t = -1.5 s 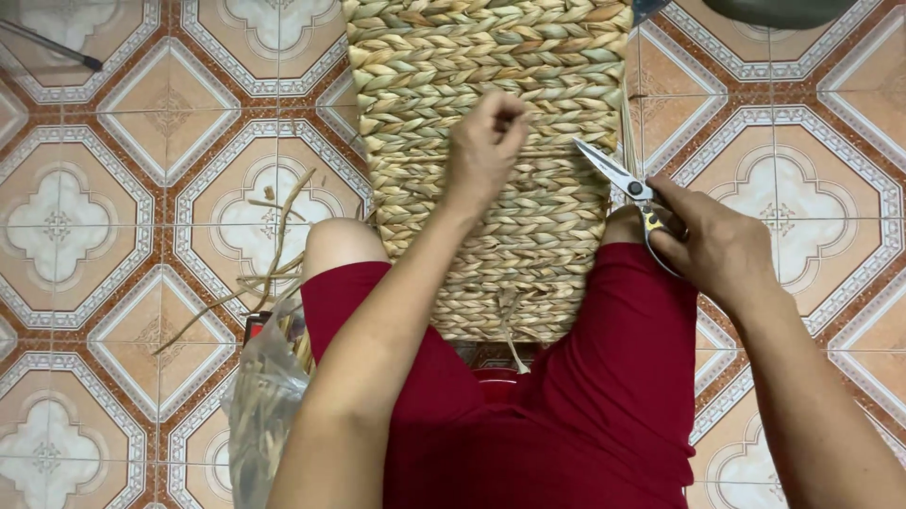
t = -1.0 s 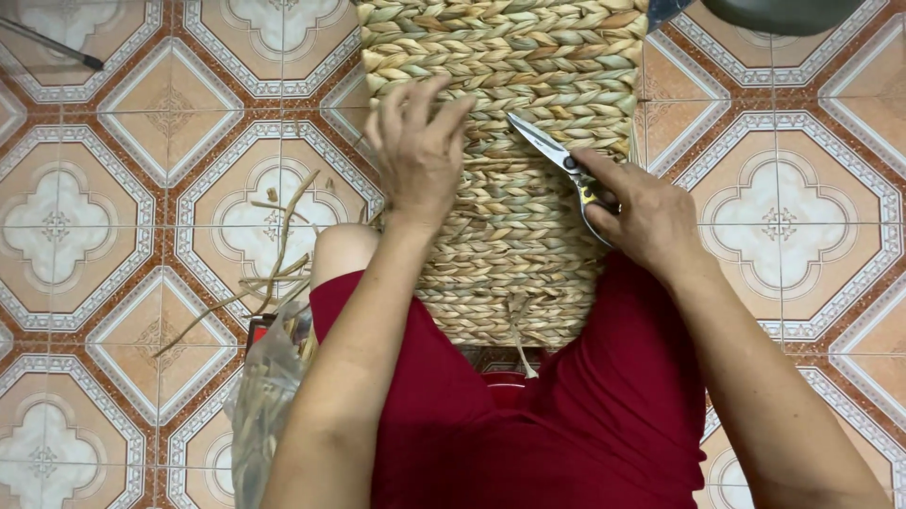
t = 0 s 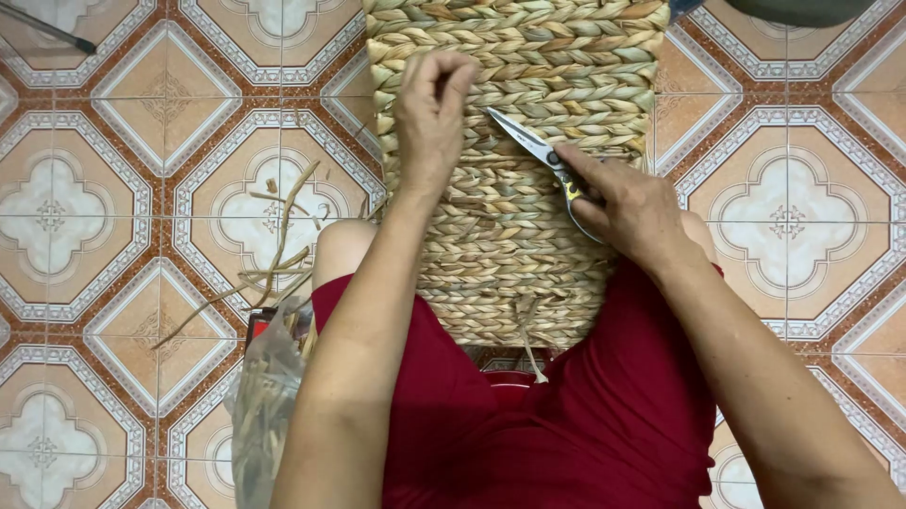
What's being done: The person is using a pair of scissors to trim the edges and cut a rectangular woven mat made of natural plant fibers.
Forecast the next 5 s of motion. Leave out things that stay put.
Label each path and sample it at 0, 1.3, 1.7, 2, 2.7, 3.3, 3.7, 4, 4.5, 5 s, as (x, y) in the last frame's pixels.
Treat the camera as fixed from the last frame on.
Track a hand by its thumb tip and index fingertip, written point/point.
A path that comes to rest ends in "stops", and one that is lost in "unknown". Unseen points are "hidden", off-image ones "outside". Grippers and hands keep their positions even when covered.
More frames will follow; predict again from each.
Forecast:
metal scissors: (553, 160) (571, 194) (560, 185) (560, 184) (569, 194) (607, 199) (606, 206) (592, 199) (592, 202) (593, 207)
rectangular woven fiber mat: (515, 156) (522, 157) (523, 155) (521, 150) (532, 156) (526, 145) (531, 146) stops
left hand: (472, 68)/(470, 74) (416, 130)/(397, 106) (416, 127)/(389, 106) (472, 146)/(471, 134) (467, 158)/(455, 156) (526, 162)/(522, 148) (531, 155)/(523, 151) (535, 157)/(526, 153) (472, 140)/(475, 134) (518, 161)/(512, 159)
right hand: (577, 201)/(563, 145) (582, 237)/(576, 181) (572, 230)/(565, 176) (574, 227)/(569, 175) (584, 239)/(579, 183) (621, 245)/(617, 193) (622, 250)/(620, 197) (612, 245)/(604, 188) stops

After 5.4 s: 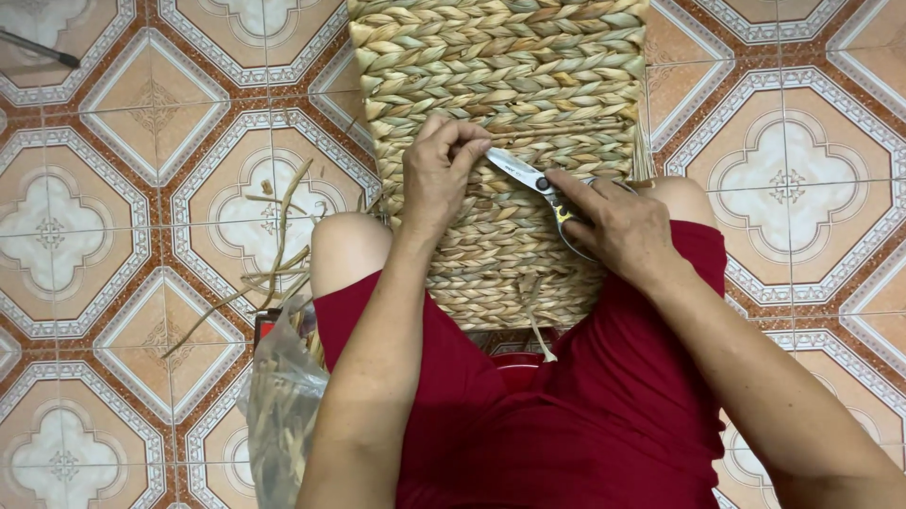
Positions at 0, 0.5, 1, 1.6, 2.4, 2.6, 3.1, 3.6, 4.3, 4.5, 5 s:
metal scissors: (544, 184) (545, 185) (535, 196) (537, 200) (538, 170) (545, 166) (627, 206) (641, 188) (667, 203) (647, 202) (643, 209)
left hand: (486, 144)/(484, 137) (476, 137)/(448, 145) (453, 193)/(443, 162) (449, 166)/(448, 158) (400, 147)/(374, 121) (406, 144)/(384, 120) (508, 165)/(505, 144) (575, 138)/(555, 139) (493, 128)/(502, 121) (525, 162)/(523, 155) (545, 161)/(543, 150)
right hand: (569, 226)/(555, 172) (568, 223)/(555, 173) (563, 233)/(544, 182) (563, 239)/(547, 185) (566, 198)/(537, 155) (557, 188)/(534, 148) (647, 252)/(637, 197) (660, 232)/(655, 179) (675, 253)/(683, 204) (660, 252)/(667, 200) (656, 254)/(653, 200)

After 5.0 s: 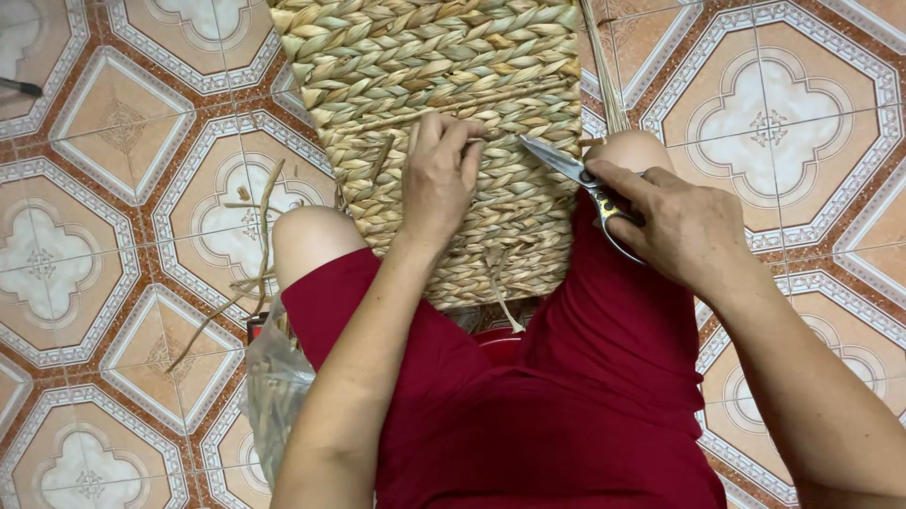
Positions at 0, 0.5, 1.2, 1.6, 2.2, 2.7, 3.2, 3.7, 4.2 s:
metal scissors: (587, 177) (593, 175) (582, 174) (569, 172) (549, 154) (575, 162) (550, 181) (499, 192) (462, 192)
left hand: (481, 143)/(476, 132) (517, 134)/(512, 125) (508, 108)/(500, 111) (375, 100)/(370, 87) (463, 145)/(463, 130) (470, 125)/(461, 118) (386, 130)/(382, 126) (398, 156)/(392, 156) (393, 158)/(388, 157)
right hand: (607, 221)/(596, 167) (611, 227)/(604, 169) (606, 224)/(592, 165) (593, 218)/(577, 160) (579, 188)/(545, 133) (583, 206)/(586, 155) (578, 224)/(564, 171) (532, 229)/(508, 173) (492, 229)/(470, 177)

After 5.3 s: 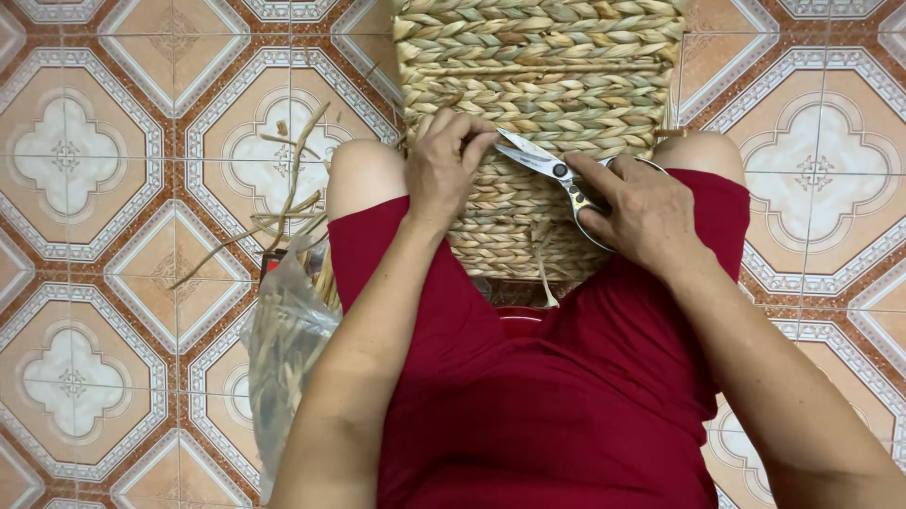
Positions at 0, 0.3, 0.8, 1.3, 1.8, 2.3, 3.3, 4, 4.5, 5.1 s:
metal scissors: (561, 171) (551, 171) (563, 161) (585, 174) (549, 177) (556, 167) (566, 158) (503, 156) (480, 144) (534, 140)
left hand: (496, 136)/(483, 134) (492, 132)/(481, 133) (443, 116)/(429, 110) (507, 143)/(500, 128) (499, 133)/(494, 129) (378, 85)/(368, 69) (412, 85)/(422, 93) (407, 117)/(397, 116) (412, 107)/(402, 103) (445, 96)/(438, 72)
right hand: (584, 213)/(571, 156) (574, 215)/(564, 158) (582, 206)/(577, 149) (598, 222)/(600, 164) (568, 224)/(564, 163) (571, 210)/(570, 157) (574, 201)/(579, 147) (529, 195)/(515, 142) (506, 181)/(489, 127) (547, 185)/(545, 126)

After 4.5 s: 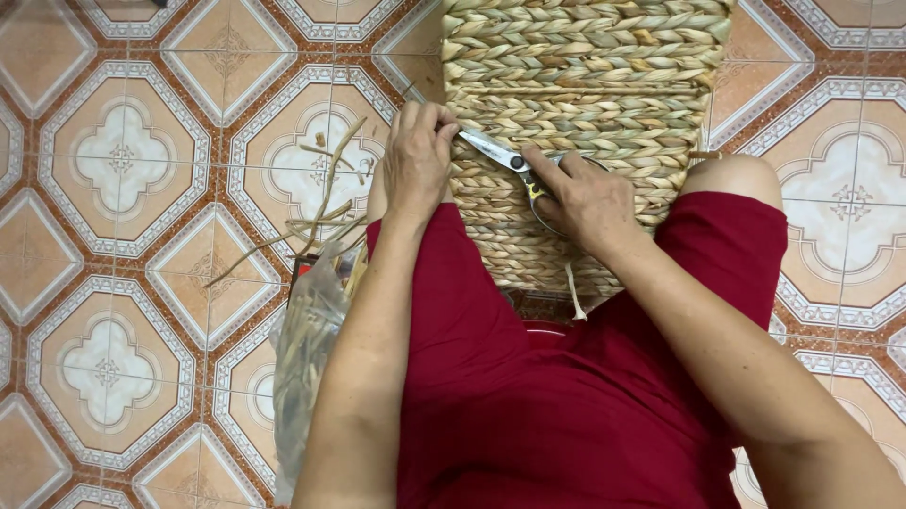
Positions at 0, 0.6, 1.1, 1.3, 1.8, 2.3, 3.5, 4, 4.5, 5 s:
metal scissors: (518, 164) (572, 163) (559, 161) (560, 162) (590, 148) (680, 119) (714, 139) (736, 125) (827, 179) (777, 237)
rectangular woven fiber mat: (578, 92) (589, 98) (586, 98) (588, 97) (603, 95) (581, 98) (587, 95) (598, 80) stops
left hand: (455, 126)/(446, 122) (488, 117)/(484, 95) (499, 111)/(489, 105) (498, 108)/(487, 104) (450, 85)/(432, 72) (447, 86)/(461, 92) (450, 89)/(448, 80) (518, 105)/(515, 82) (673, 146)/(680, 133) (740, 145)/(726, 138)
right hand: (541, 201)/(528, 148) (583, 207)/(585, 150) (575, 206)/(571, 149) (575, 205)/(572, 149) (597, 190)/(608, 140) (668, 169)/(704, 109) (702, 186)/(744, 127) (710, 175)/(763, 115) (778, 229)/(853, 173) (738, 285)/(797, 240)

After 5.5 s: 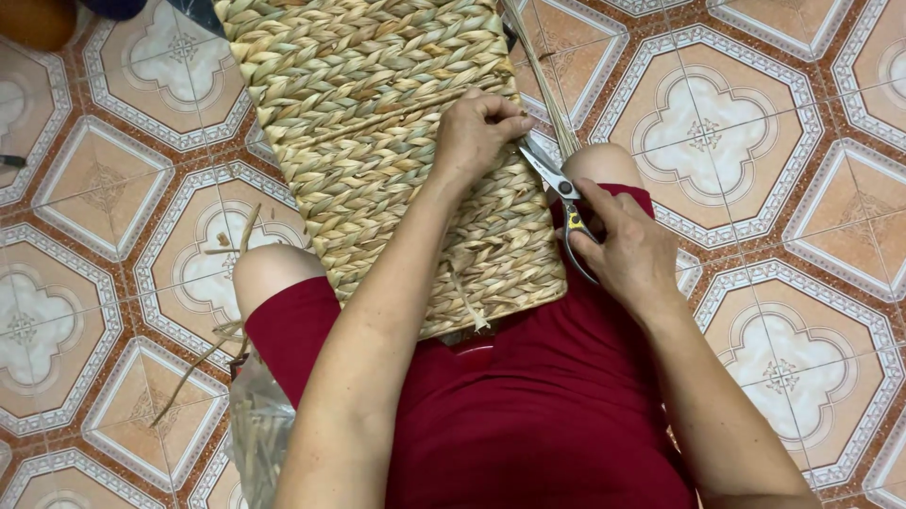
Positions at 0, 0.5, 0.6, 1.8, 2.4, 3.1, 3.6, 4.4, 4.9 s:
metal scissors: (565, 188) (582, 192) (584, 190) (550, 144) (559, 167) (518, 235) (523, 224) (548, 230) (561, 234)
left hand: (529, 124)/(516, 119) (499, 104)/(502, 97) (527, 128)/(525, 116) (488, 95)/(499, 77) (455, 148)/(460, 139) (459, 195)/(453, 188) (433, 167)/(433, 158) (490, 185)/(479, 188) (456, 163)/(455, 162)
right hand: (569, 236)/(582, 183) (572, 236)/(593, 183) (574, 235)/(599, 182) (555, 191)/(560, 136) (567, 216)/(571, 163) (540, 277)/(529, 224) (542, 262)/(529, 212) (567, 271)/(558, 219) (576, 276)/(571, 224)

